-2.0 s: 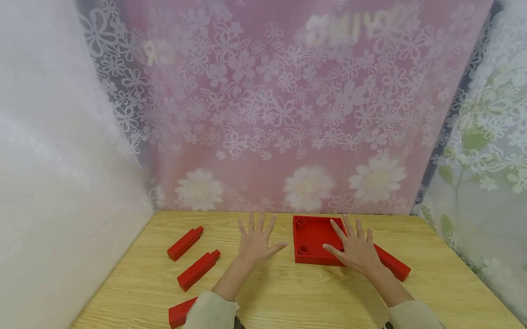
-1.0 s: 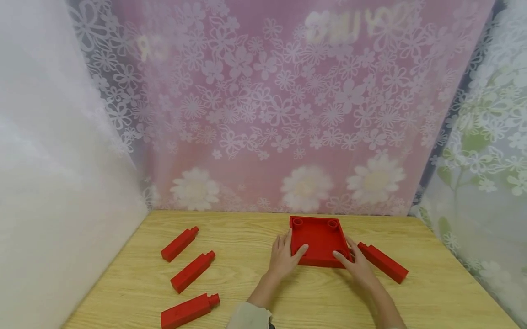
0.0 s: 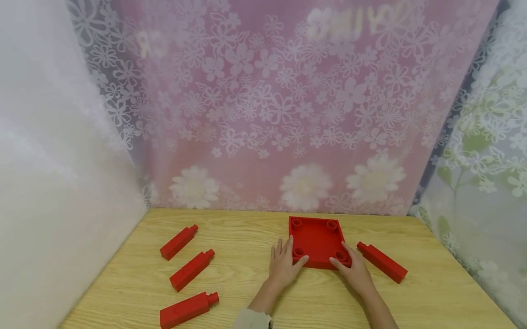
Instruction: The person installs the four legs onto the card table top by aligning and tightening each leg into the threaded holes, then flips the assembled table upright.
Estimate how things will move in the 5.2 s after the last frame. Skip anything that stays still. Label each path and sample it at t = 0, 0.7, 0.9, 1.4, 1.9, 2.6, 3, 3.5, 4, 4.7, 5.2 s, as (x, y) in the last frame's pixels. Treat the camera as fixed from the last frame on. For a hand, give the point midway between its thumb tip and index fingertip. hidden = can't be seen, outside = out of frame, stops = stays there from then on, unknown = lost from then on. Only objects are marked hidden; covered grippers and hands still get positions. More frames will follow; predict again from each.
red square table top: (318, 241) (314, 248) (313, 250) (310, 255) (307, 261) (304, 267) (302, 269) (297, 272) stops
right hand: (341, 248) (338, 256) (337, 257) (334, 263) (331, 269) (328, 276) (326, 279) (322, 282) (320, 283) (340, 263) (385, 251)

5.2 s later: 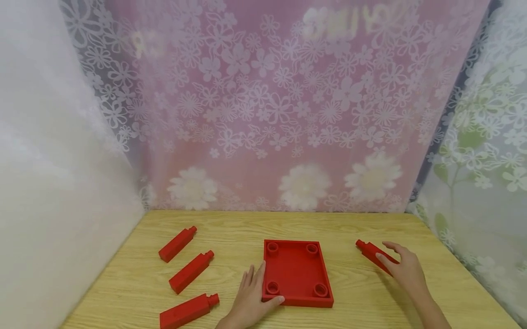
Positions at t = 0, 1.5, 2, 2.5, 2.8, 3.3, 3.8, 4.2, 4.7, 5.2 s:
red table leg: (380, 257) (355, 239) (331, 231) (313, 229) (305, 229) (292, 231) (287, 234) (286, 236) (283, 235) (276, 234)
right hand: (383, 248) (360, 236) (337, 229) (319, 228) (311, 227) (299, 229) (293, 232) (292, 235) (289, 228) (279, 222)

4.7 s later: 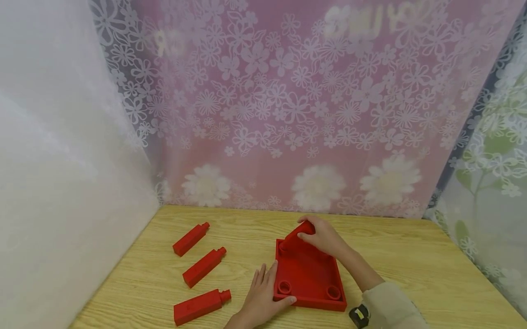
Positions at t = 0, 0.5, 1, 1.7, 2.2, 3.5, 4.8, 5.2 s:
red table leg: (296, 236) (290, 234) (287, 233) stops
right hand: (303, 228) (293, 222) (288, 221) stops

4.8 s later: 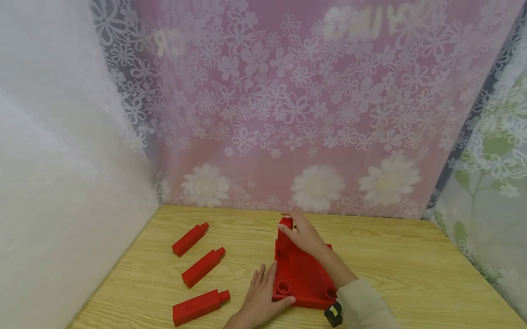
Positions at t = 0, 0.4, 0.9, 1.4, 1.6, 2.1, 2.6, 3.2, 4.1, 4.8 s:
right hand: (285, 220) (287, 222) (286, 222) (287, 222) (286, 221) (286, 222) (299, 224) (328, 255) (343, 281) unknown

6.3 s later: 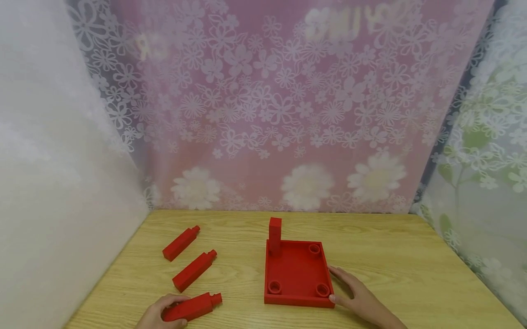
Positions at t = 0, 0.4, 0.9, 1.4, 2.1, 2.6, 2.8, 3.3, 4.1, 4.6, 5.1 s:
red table leg: (191, 308) (193, 304) (203, 296) (217, 281) (243, 265) (260, 257) (267, 253) (281, 250) (289, 244) (295, 241) (301, 231)
left hand: (196, 307) (198, 304) (207, 295) (221, 279) (245, 264) (262, 257) (267, 253) (282, 248) (289, 238) (298, 234) (305, 223)

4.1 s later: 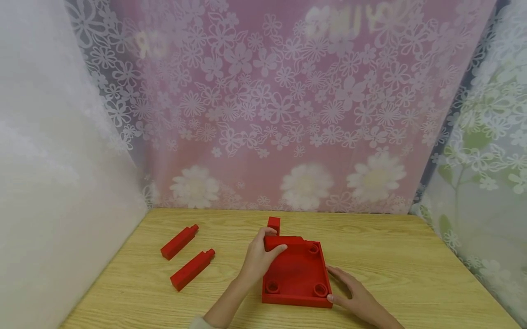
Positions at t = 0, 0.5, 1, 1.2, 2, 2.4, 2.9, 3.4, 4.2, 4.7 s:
red table leg: (287, 244) (294, 240) (299, 231) (303, 228) (309, 229) (311, 232) (313, 233) (314, 233) stops
left hand: (288, 238) (297, 234) (304, 223) (309, 220) (320, 222) (321, 223) (323, 221) (324, 219) (324, 217) (330, 220)

